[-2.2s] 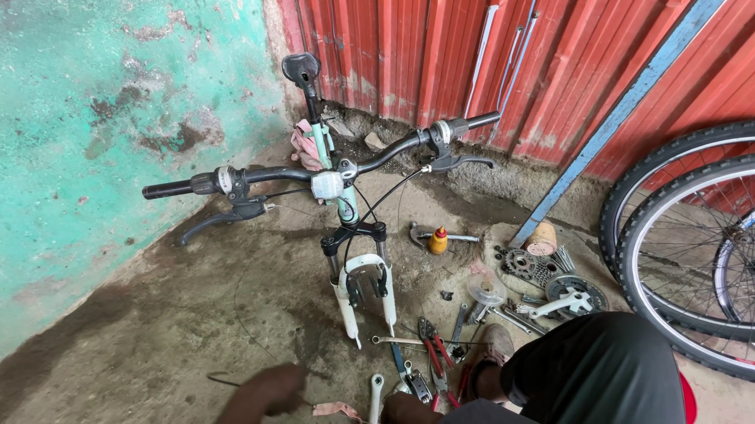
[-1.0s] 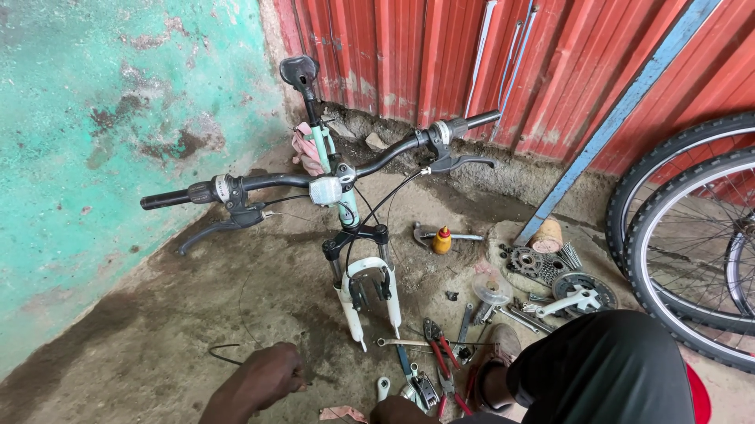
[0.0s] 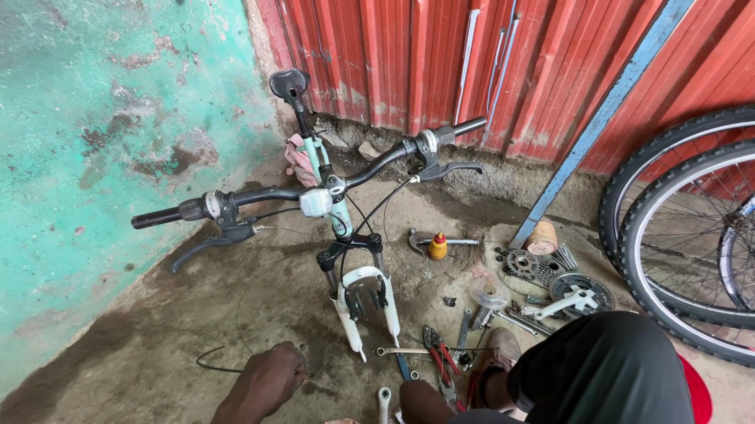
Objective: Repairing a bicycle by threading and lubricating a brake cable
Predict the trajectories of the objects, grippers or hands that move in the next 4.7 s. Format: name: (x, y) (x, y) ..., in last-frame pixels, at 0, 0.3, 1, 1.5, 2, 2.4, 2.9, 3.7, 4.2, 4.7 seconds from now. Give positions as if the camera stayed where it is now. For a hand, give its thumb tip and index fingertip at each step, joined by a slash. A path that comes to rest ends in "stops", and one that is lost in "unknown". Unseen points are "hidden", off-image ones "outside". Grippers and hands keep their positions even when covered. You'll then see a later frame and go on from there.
black brake cable housing: (222, 369) (227, 372) (243, 376) (247, 373) (203, 376) (205, 373) (236, 376) (300, 383) stops
thin steel brake wire: hidden (331, 372) (337, 380) (340, 375) (341, 325) (322, 352) (344, 329) (352, 317) stops
left hand: (302, 381)/(294, 387) (312, 375)/(303, 379) (323, 380)/(317, 379) (325, 380)/(322, 379) (296, 339)/(287, 347) (302, 352)/(295, 358) (323, 331)/(320, 333) (309, 328)/(319, 343) (314, 333)/(322, 347) (315, 332)/(322, 344)
right hand: (411, 418)/(413, 417) (412, 364)/(419, 365) (391, 375)/(391, 368) (348, 351)/(345, 372) (376, 323)/(370, 338) (354, 338)/(351, 329) (364, 341)/(361, 347) (378, 323)/(377, 320) (381, 326)/(379, 321) (384, 332)/(376, 323)

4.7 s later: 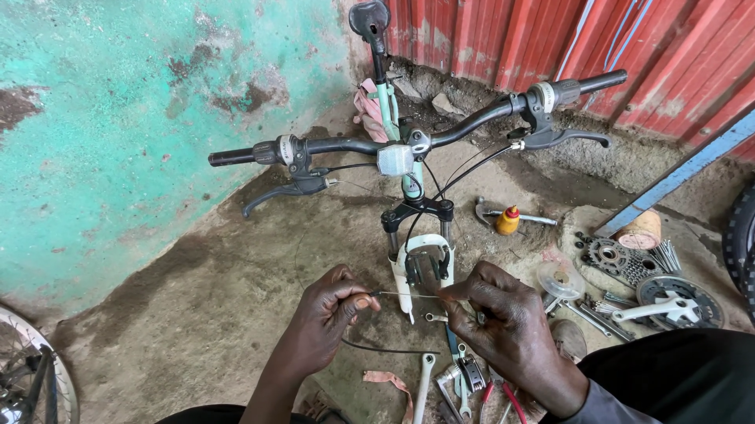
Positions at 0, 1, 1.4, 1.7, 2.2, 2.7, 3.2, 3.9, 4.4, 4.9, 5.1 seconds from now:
black brake cable housing: (354, 345) (355, 380) (315, 323) (288, 283) (275, 269) (359, 410) (360, 315) (256, 298) (238, 350) (228, 330) (228, 331)
thin steel brake wire: (413, 294) (425, 290) (425, 300) (424, 302) (422, 304) (426, 327) (412, 312) (381, 327) (381, 314) (384, 319) (389, 322)
left hand: (371, 298)/(376, 312) (390, 315)/(403, 327) (395, 320)/(398, 337) (392, 322)/(400, 319) (389, 321)/(400, 309) (408, 342)/(414, 347) (346, 310)/(365, 317) (338, 332)/(351, 329) (335, 319)/(346, 311) (338, 314)/(349, 310) (341, 316)/(351, 312)
right hand: (448, 313)/(440, 301) (450, 296)/(447, 294) (447, 302)/(446, 302) (447, 307)/(446, 307) (443, 309)/(445, 313) (416, 342)/(415, 331) (419, 325)/(418, 322) (387, 339)/(383, 326) (391, 325)/(399, 330) (397, 326)/(406, 335) (395, 334)/(400, 331)

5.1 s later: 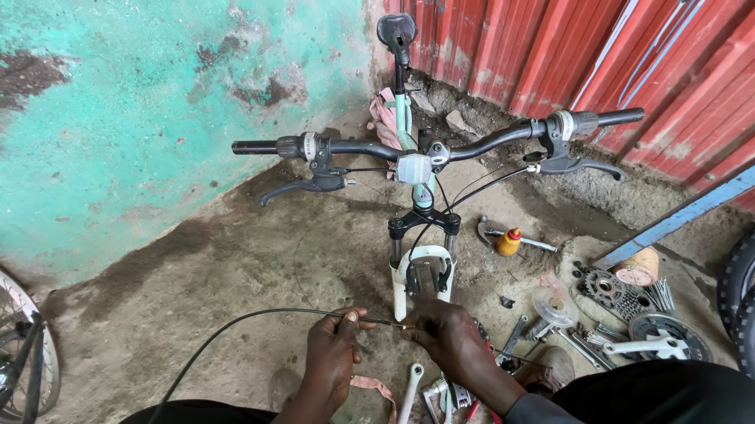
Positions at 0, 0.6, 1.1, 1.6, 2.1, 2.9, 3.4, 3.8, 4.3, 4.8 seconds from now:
black brake cable housing: (242, 318) (262, 328) (296, 318) (404, 305) (417, 301) (408, 305) (403, 300) (411, 306) (405, 306) (404, 307)
thin steel brake wire: (401, 325) (403, 327) (416, 281) (426, 298) (437, 298) (435, 302) (438, 292) (431, 302) stops
left hand: (352, 315)/(362, 312) (380, 322)/(390, 333) (381, 296)/(386, 286) (411, 313)/(414, 309) (409, 306)/(417, 302) (401, 314)/(413, 316) (402, 306)/(414, 310) (411, 311)/(421, 319) (410, 311)/(415, 327) (408, 310)/(413, 327)
right hand: (406, 338)/(412, 335) (408, 326)/(415, 336) (443, 284)/(445, 285) (434, 309)/(434, 290) (449, 300)/(452, 305) (456, 299)/(457, 301) (459, 298)/(463, 305) (448, 303)/(452, 307) stops

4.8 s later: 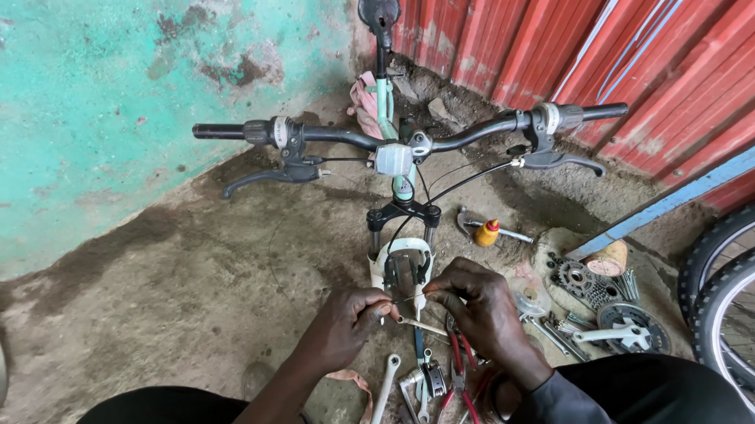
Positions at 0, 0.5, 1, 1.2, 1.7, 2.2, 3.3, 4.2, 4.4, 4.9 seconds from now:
black brake cable housing: (385, 304) (390, 309) (388, 307) (389, 308) (378, 294) (386, 306) (274, 350) (307, 294) (313, 269) (313, 302)
left hand: (389, 307)/(394, 324) (397, 314)/(401, 328) (389, 309)/(392, 327) (391, 315)/(395, 328) (384, 300)/(386, 318) (393, 307)/(399, 325) (372, 314)/(385, 295) (394, 296)/(394, 298) (389, 308)/(397, 300) (390, 317)/(390, 323)
right hand: (429, 296)/(429, 300) (421, 307)/(414, 312) (424, 305)/(424, 307) (419, 304)/(421, 308) (422, 299)/(424, 303) (420, 300)/(422, 304) (420, 299)/(423, 302) (421, 299)/(428, 313) (416, 304)/(421, 319) (406, 322)/(397, 333)

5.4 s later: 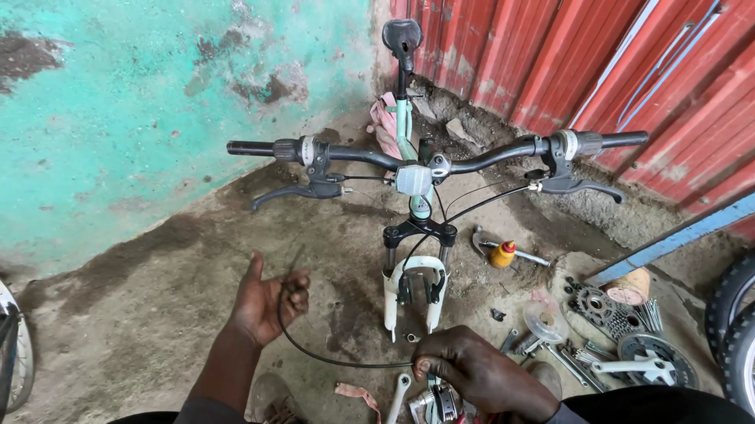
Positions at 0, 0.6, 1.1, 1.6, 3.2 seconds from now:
black brake cable housing: (304, 350) (311, 285) (401, 239) (423, 245) (369, 248)
left hand: (256, 254)/(305, 274) (244, 262)/(267, 260) (318, 209)/(329, 212) (354, 204)/(364, 216) (322, 196)/(345, 207)
right hand: (417, 367)/(425, 383) (427, 324)/(418, 329) (500, 288)/(489, 314) (555, 296)/(539, 318) (497, 307)/(485, 313)

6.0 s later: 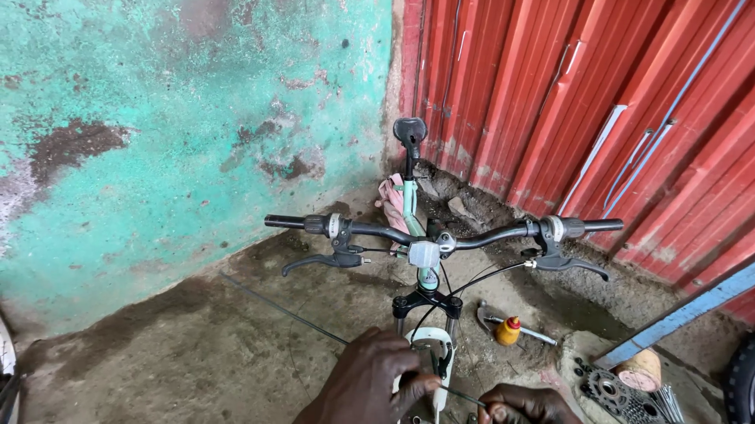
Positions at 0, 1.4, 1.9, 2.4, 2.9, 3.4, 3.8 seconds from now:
black brake cable housing: (342, 342) (422, 346) (441, 327) (447, 351) (436, 332) (439, 302) (448, 300)
left hand: (440, 383)/(408, 391) (356, 321)/(326, 352) (358, 315)/(323, 339) (367, 337)/(356, 359) (367, 316)/(363, 319) (361, 306)/(371, 311) (373, 313)/(373, 311)
right hand: (494, 404)/(480, 421) (522, 374)/(504, 361) (534, 348)/(533, 379) (533, 354)/(540, 364) (514, 362)/(510, 367) (528, 347)/(509, 354) (535, 339)/(535, 329)

